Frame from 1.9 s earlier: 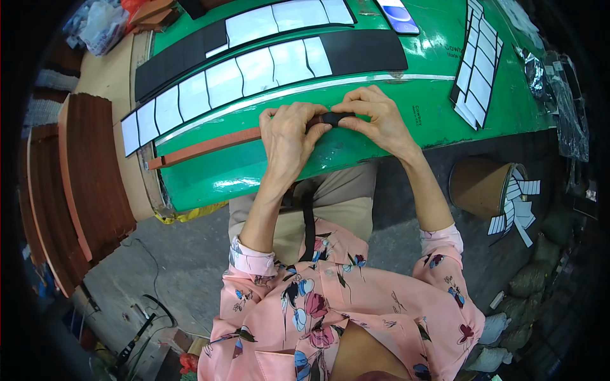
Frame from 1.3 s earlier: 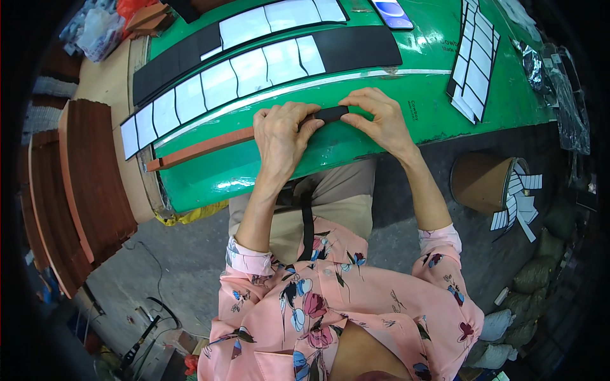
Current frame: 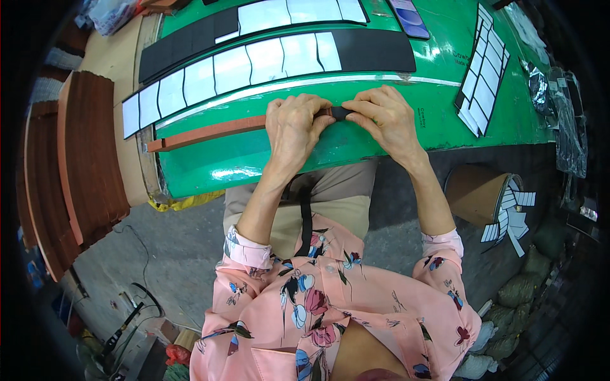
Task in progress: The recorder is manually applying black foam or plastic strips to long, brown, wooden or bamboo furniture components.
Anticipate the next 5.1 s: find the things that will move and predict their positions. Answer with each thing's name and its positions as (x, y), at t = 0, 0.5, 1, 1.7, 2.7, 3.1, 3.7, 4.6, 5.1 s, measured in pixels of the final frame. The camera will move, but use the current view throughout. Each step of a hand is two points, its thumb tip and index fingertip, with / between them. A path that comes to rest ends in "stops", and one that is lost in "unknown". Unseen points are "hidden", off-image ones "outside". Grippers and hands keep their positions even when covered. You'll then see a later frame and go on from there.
brown wooden plank: (250, 124) (250, 123) (251, 123) (253, 123) (248, 126) (250, 123) (299, 120) stops
small black foam pad: (340, 113) (340, 113) (343, 113) (347, 112) (345, 116) (348, 111) (391, 110) stops

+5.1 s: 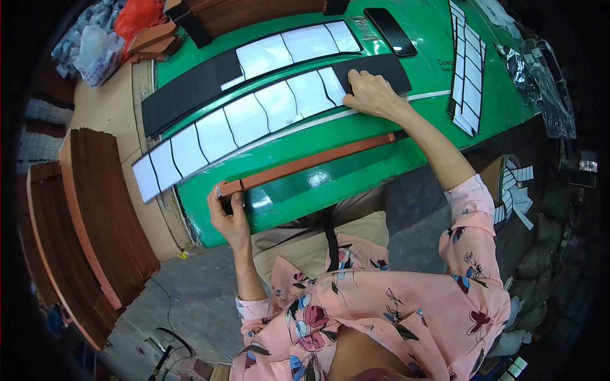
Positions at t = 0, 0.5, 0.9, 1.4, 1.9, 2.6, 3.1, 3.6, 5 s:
brown wooden plank: (316, 159) (320, 157) (317, 156) (319, 155) (345, 155) (335, 159) (334, 158) hidden (336, 153)
small black foam pad: (400, 134) (404, 134) (403, 133) (403, 133) (400, 140) (382, 145) (382, 145) hidden (415, 130)
small black foam pad: hidden hidden (360, 92) (349, 79) (288, 169) (281, 179) (280, 178) hidden (256, 174)
left hand: (234, 191)/(222, 183) (235, 191)/(223, 182) (235, 190)/(222, 181) (236, 189)/(222, 182) (266, 200)/(249, 184) stops
right hand: (350, 96)/(357, 83) (362, 96)/(354, 88) (362, 108)/(359, 95) (350, 87)/(345, 74) (279, 191)/(268, 176) (269, 197)/(258, 187) (267, 197)/(257, 187) unknown

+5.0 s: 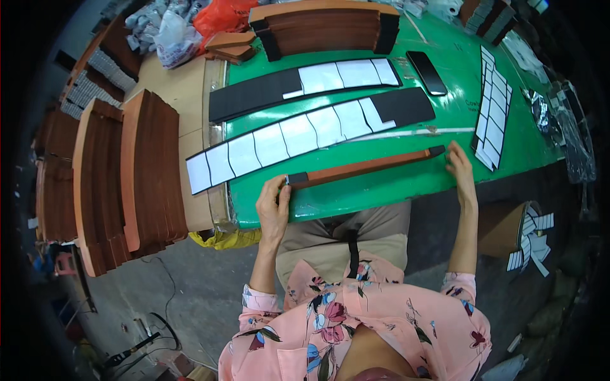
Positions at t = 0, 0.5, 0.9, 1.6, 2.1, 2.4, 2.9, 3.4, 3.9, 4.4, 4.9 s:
brown wooden plank: (370, 167) (365, 165) (355, 145) stops
brown wooden plank: hidden hidden hidden (80, 190) (190, 115) (322, 152) (381, 176) (380, 174) stops
small black foam pad: (297, 178) (295, 168) (298, 131) (286, 136) stops
small black foam pad: hidden hidden hidden hidden hidden hidden hidden (381, 115) (385, 112) (342, 171) (322, 184)
left hand: (287, 187)/(283, 177) (283, 177)/(279, 169) (278, 164)/(265, 147) (88, 196)/(73, 194) (238, 198)/(200, 163) (349, 198)/(326, 170) (313, 190)/(306, 175) (321, 190)/(311, 177) (321, 191)/(312, 177) (325, 190)/(317, 176) (326, 192)/(317, 179)
right hand: (450, 150)/(454, 138) (441, 154)/(440, 146) (438, 142)/(437, 133) (440, 141)/(436, 132) (344, 176)/(341, 146) (359, 188)/(365, 164) (389, 176)/(387, 161) (388, 121)/(389, 116) (390, 115)/(388, 113) (346, 176)/(342, 170) (330, 190)/(326, 177)

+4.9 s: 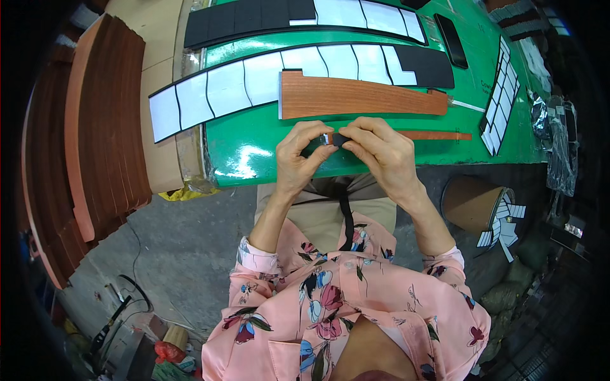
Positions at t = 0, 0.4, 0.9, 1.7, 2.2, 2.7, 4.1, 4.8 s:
brown wooden plank: (408, 135) (407, 135) (407, 135) (408, 134) (385, 133) (386, 136) (362, 129) (353, 131)
long black foam pad sheet, half white backing: (316, 11) (316, 11) (316, 11) (316, 11) (316, 11) (319, 10) (351, 15) (351, 15)
small black foam pad: (339, 139) (333, 139) (332, 138) (336, 137) (306, 132) (310, 134) (255, 127) (257, 131)
small black foam pad: hidden hidden hidden hidden hidden (308, 16) (441, 132) (419, 137)
left hand: (335, 148)/(328, 130) (336, 149)/(329, 131) (335, 148)/(328, 130) (333, 146)/(328, 130) (290, 137)/(296, 127) (305, 143)/(302, 132) (362, 140)/(368, 122) (408, 139)/(405, 130)
right hand: (347, 148)/(347, 131) (346, 147)/(345, 131) (345, 146)/(344, 132) (360, 149)/(351, 137) (423, 96)/(420, 90) (321, 23)/(314, 23) (440, 138)/(437, 126) (425, 141)/(428, 132)

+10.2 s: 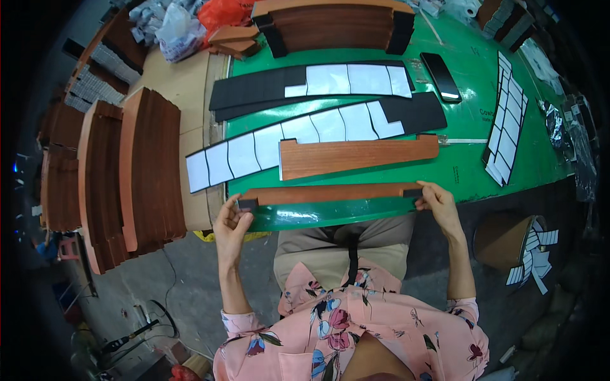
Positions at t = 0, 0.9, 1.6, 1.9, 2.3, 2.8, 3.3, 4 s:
brown wooden plank: (332, 193) (357, 147) stops
brown wooden plank: hidden (83, 186) (79, 164) (277, 95) (382, 186) (378, 191) (378, 195) (381, 197)
small black foam pad: (248, 204) (286, 136) stops
left hand: (242, 207)/(240, 196) (138, 193)/(122, 185) (91, 187)/(71, 185) (305, 202)/(269, 170) (306, 207)/(287, 187) (309, 201)/(302, 186) (318, 205)/(313, 191) (315, 204)/(308, 193)
right hand: (423, 186)/(416, 186) (456, 139)/(453, 134) (448, 152)/(443, 143) (329, 195)/(325, 168) (390, 194)/(385, 178) (395, 166)/(394, 162) (311, 91)/(305, 86) (294, 89)/(297, 86)

